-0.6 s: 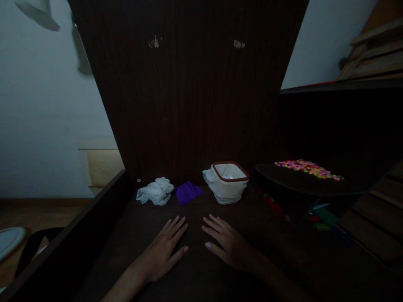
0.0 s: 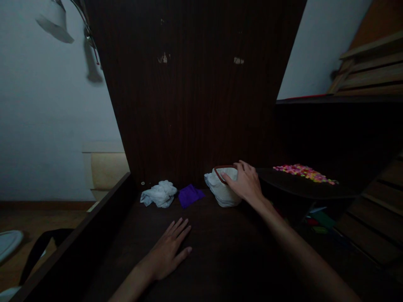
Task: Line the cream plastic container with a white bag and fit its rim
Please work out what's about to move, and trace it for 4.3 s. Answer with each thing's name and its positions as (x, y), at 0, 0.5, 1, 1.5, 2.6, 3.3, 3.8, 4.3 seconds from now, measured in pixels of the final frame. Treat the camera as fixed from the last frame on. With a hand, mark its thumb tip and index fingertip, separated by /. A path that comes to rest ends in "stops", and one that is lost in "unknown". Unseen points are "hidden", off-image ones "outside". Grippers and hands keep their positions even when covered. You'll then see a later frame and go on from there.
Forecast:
cream plastic container: (227, 188) (225, 188) (226, 189) (225, 191) (184, 222) (193, 234) stops
white plastic bag: (222, 189) (220, 189) (221, 189) (220, 192) (181, 223) (193, 239) (195, 248) (196, 248)
brown plastic rim: (229, 173) (228, 173) (228, 174) (228, 176) (185, 218) (193, 221) stops
right hand: (223, 173)/(232, 166) (217, 177)/(238, 167) (219, 179)/(238, 172) (219, 180)/(238, 173) (167, 239)/(192, 203) (199, 245)/(201, 190) (218, 277)/(192, 217) (209, 272)/(190, 235)

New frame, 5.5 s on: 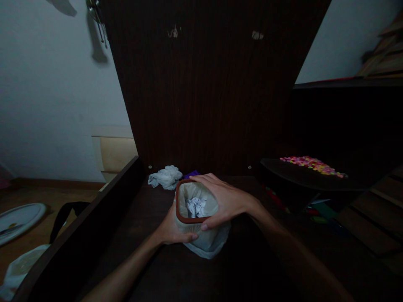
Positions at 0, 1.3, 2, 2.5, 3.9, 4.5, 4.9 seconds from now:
cream plastic container: (198, 215) (199, 217) (201, 214) (203, 210) (204, 221) (206, 228) (206, 228)
white plastic bag: (201, 223) (202, 223) (201, 219) (200, 220) (195, 218) (192, 219) (188, 215)
brown plastic rim: (198, 200) (201, 186) (245, 191) (254, 216) (258, 221) stops
left hand: (197, 238)/(186, 188) (197, 239)/(193, 197) (197, 238)/(190, 195) (197, 239)/(193, 198) (188, 240)/(174, 188) (162, 237)/(153, 202) (156, 220)/(150, 235)
right hand: (202, 232)/(188, 179) (207, 215)/(200, 173) (250, 210)/(238, 177) (266, 243)/(245, 205) (223, 235)/(224, 227) (226, 242)/(220, 218) (225, 243)/(220, 220)

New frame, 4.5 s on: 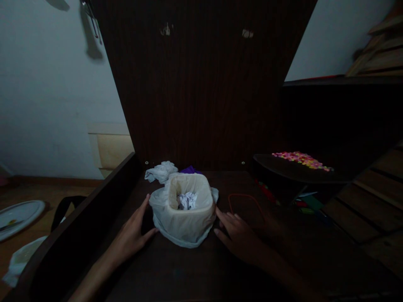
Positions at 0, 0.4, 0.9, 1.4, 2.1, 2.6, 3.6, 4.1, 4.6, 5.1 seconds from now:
white plastic bag: (186, 211) (182, 206) (177, 206) (176, 206) (184, 194) (190, 185) (190, 180) (191, 177) (189, 181) (189, 182)
left hand: (157, 227)/(149, 195) (151, 211)/(146, 225) (152, 213)/(145, 234) (157, 213)/(151, 206) (183, 193)/(158, 167) (199, 182)/(176, 166) (181, 144)/(177, 159) (174, 145)/(175, 157) (171, 151)/(163, 177) (175, 150)/(178, 159)
right hand: (217, 230)/(213, 210) (216, 231)/(213, 211) (217, 237)/(210, 214) (219, 222)/(217, 230) (195, 273)/(183, 236) (199, 258)/(190, 222) (214, 198)/(209, 190) (221, 155)/(217, 157) (213, 160)/(216, 171) (201, 160)/(197, 162)

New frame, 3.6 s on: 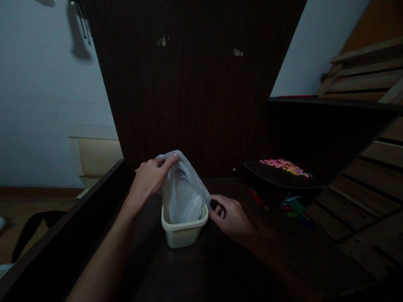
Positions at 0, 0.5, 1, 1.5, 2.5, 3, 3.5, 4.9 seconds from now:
white plastic bag: (184, 190) (185, 186) (183, 191) (183, 191) (195, 175) (189, 175) (188, 166) (199, 174)
left hand: (176, 154)/(171, 168) (168, 154)/(169, 166) (165, 160)/(156, 188) (170, 159)/(172, 168) (196, 179)/(185, 174) (185, 155)/(180, 149) (207, 180)/(202, 175) (205, 191)/(202, 194)
right hand: (210, 209)/(204, 200) (215, 164)/(211, 166) (207, 169)/(210, 180) (196, 170)/(191, 171) (221, 147)/(199, 147) (213, 154)/(207, 151) (183, 178)/(180, 159) (191, 174)/(192, 157)

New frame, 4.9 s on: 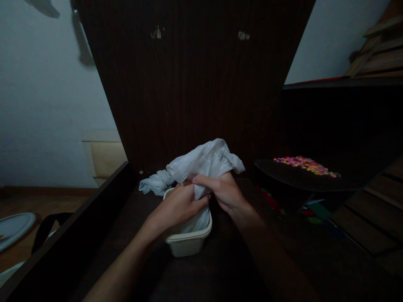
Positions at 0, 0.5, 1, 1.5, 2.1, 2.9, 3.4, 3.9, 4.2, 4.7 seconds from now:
white plastic bag: (202, 176) (205, 189) (204, 186) (206, 193) (201, 198) (201, 194) (198, 198) (193, 195) stops
left hand: (208, 196)/(205, 199) (202, 198)/(201, 207) (194, 193)/(205, 192) (192, 195)/(194, 207) (194, 197)/(205, 200) (191, 184)/(193, 193) (196, 187)/(203, 180) (200, 190)/(196, 198) (205, 197)/(201, 201) (203, 185)/(193, 197)
right hand: (190, 178)/(192, 159) (234, 148)/(234, 148) (231, 155)/(229, 149) (230, 151)/(229, 161) (198, 217)/(184, 170) (230, 180)/(226, 156) (205, 189)/(188, 164) (233, 177)/(225, 181) (236, 173)/(231, 176) (232, 170)/(228, 174)

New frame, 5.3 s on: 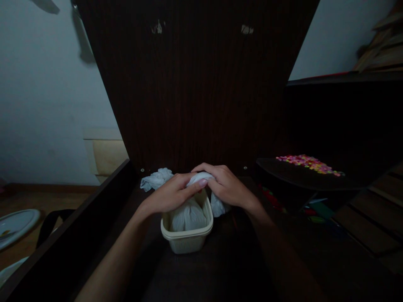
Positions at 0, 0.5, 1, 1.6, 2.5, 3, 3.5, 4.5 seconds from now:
white plastic bag: (193, 201) (204, 203) (199, 210) (198, 212) (191, 197) (186, 198) (185, 198) (192, 189)
left hand: (207, 183)/(204, 193) (201, 183)/(204, 184) (197, 172)/(182, 182) (194, 196)/(195, 186) (203, 196)/(198, 198) (199, 205)/(190, 207) (174, 181)/(182, 187) (190, 176)/(190, 151)
right hand: (205, 179)/(190, 176) (211, 175)/(204, 171) (195, 175)/(187, 168) (202, 167)/(191, 164) (209, 176)/(207, 169) (199, 177)/(201, 167) (198, 192)/(195, 179) (190, 187)/(195, 178)

